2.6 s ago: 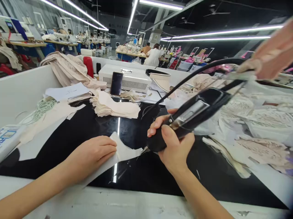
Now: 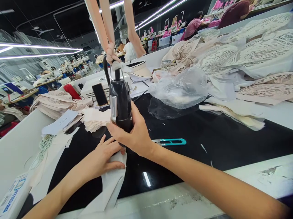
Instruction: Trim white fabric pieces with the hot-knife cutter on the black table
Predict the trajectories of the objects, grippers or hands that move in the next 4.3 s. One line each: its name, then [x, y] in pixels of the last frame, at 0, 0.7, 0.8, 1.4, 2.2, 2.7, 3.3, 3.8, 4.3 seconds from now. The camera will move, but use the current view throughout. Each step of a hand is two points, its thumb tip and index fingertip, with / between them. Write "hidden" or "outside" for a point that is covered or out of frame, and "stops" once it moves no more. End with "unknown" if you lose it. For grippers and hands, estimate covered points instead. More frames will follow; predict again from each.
black hot-knife cutter: [121, 105] [121, 110] [120, 111] [120, 116] [121, 117] [131, 115] [125, 108] [114, 101] [115, 103]
large white fabric piece: [112, 181] [111, 183] [111, 183] [110, 183] [118, 162] [117, 174] [115, 177] stops
left hand: [124, 165]/[125, 155] [122, 165]/[129, 146] [122, 165]/[130, 146] [121, 161]/[126, 146] [110, 168]/[123, 165] [116, 150]/[123, 147] [114, 154]/[122, 150] stops
right hand: [107, 125]/[119, 116] [107, 129]/[117, 121] [106, 129]/[116, 121] [104, 132]/[114, 122] [102, 135]/[112, 120] [117, 134]/[121, 115] [111, 122]/[120, 106] [100, 112]/[110, 104] [101, 113]/[111, 106]

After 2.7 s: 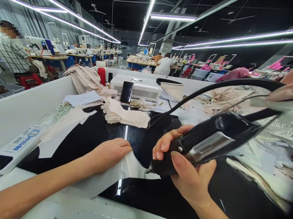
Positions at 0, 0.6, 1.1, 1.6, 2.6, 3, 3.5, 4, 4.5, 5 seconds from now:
black hot-knife cutter: [206, 143] [212, 135] [178, 115] [174, 116] [191, 124] [183, 126] [175, 129] [206, 135] [209, 143] [213, 142]
large white fabric piece: [117, 173] [115, 176] [114, 176] [114, 176] [117, 176] [121, 174] [121, 174] [126, 172] [116, 164] [114, 162]
left hand: [125, 151]/[132, 152] [122, 154]/[130, 154] [122, 155]/[131, 153] [122, 155]/[130, 153] [125, 157]/[132, 158] [126, 164]/[133, 166] [127, 164]/[134, 166] [133, 167]/[137, 169] [131, 172]/[138, 173] [127, 175]/[137, 176]
right hand: [172, 150]/[180, 132] [169, 135]/[178, 122] [146, 114]/[157, 110] [145, 115]/[155, 113] [160, 122]/[171, 116] [157, 126]/[169, 120] [153, 126]/[164, 122] [176, 136]/[187, 127] [182, 145]/[194, 141] [181, 144]/[192, 132]

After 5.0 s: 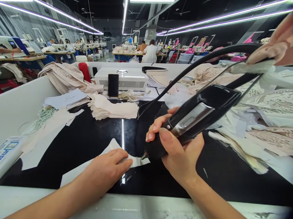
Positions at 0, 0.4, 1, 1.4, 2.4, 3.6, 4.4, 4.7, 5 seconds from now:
black hot-knife cutter: [195, 120] [181, 117] [169, 115] [161, 113] [184, 100] stops
large white fabric piece: [108, 157] [107, 157] [106, 157] [104, 157] [109, 158] [61, 121] hidden hidden hidden
small white fabric piece: [39, 150] [39, 150] [39, 150] [39, 150] [39, 150] [39, 150] [40, 139] [29, 134] [59, 146]
left hand: [121, 166]/[131, 165] [122, 166]/[132, 165] [124, 165]/[132, 164] [124, 165]/[133, 163] [123, 127]/[122, 130] [83, 102]/[81, 101] [60, 113]/[57, 111] [59, 105]/[58, 107] [82, 118]/[83, 125]
right hand: [158, 126]/[170, 113] [146, 122]/[160, 118] [139, 119]/[152, 112] [134, 117]/[146, 111] unknown

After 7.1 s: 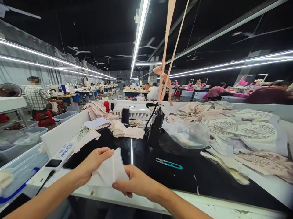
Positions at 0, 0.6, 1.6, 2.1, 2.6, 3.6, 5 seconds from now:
black hot-knife cutter: [157, 127] [157, 127] [157, 127] [157, 127] [152, 126] [142, 126] [139, 128]
small white fabric piece: [110, 170] [109, 164] [121, 152] [121, 153] [120, 153] [120, 156] [120, 156]
left hand: [116, 150]/[109, 158] [115, 147]/[108, 156] [125, 159]/[128, 158] [124, 160]/[126, 160] [134, 167]/[132, 166] [134, 160]/[135, 164] [130, 162]/[135, 162]
right hand: [114, 189]/[117, 186] [114, 179]/[117, 179] [141, 146]/[129, 141] [145, 147]/[137, 144] unknown

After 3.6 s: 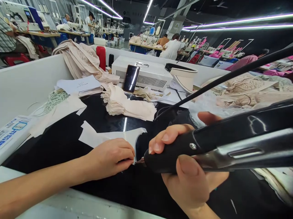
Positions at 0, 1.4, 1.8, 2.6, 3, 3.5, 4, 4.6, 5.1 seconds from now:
black hot-knife cutter: hidden [196, 142] [199, 143] hidden hidden hidden hidden [290, 132] hidden
small white fabric piece: [114, 139] [113, 137] [112, 137] [111, 139] [112, 139] [111, 139] [112, 139] [113, 159] [113, 162]
left hand: [134, 160]/[134, 165] [127, 159]/[135, 159] [126, 159]/[134, 158] [123, 160]/[132, 157] [124, 160]/[132, 158] [125, 159]/[133, 158] [121, 151]/[133, 155] [122, 165]/[135, 182] [139, 156]/[147, 159]
right hand: [177, 148]/[206, 114] [173, 147]/[198, 116] [175, 148]/[198, 116] [177, 143]/[202, 112] [175, 144]/[198, 114] [176, 143]/[199, 114] [181, 144]/[204, 114] [197, 127]/[215, 122] [192, 138]/[219, 131]

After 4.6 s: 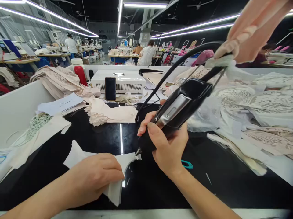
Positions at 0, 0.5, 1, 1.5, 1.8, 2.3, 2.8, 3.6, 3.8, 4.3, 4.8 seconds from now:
black hot-knife cutter: [176, 113] [179, 121] [191, 116] [185, 118] [190, 115] [183, 114] [189, 119] [182, 117] [184, 117] [185, 115] [166, 112]
left hand: [109, 171]/[124, 183] [125, 158]/[133, 159] [129, 157]/[133, 156] [133, 163]/[138, 156] [132, 163]/[138, 157] [132, 163]/[137, 158] [132, 162]/[138, 157] [129, 163]/[136, 158] [125, 165]/[131, 162] [122, 165]/[129, 165] [121, 165]/[129, 164]
right hand: [146, 121]/[159, 114] [145, 129]/[161, 120] [155, 122]/[171, 111] [152, 125]/[168, 116] [156, 122]/[171, 113] [153, 122]/[166, 114] [157, 126]/[170, 118] [151, 123]/[167, 112] [152, 124]/[168, 114] [154, 123]/[169, 111] [140, 121]/[154, 106]

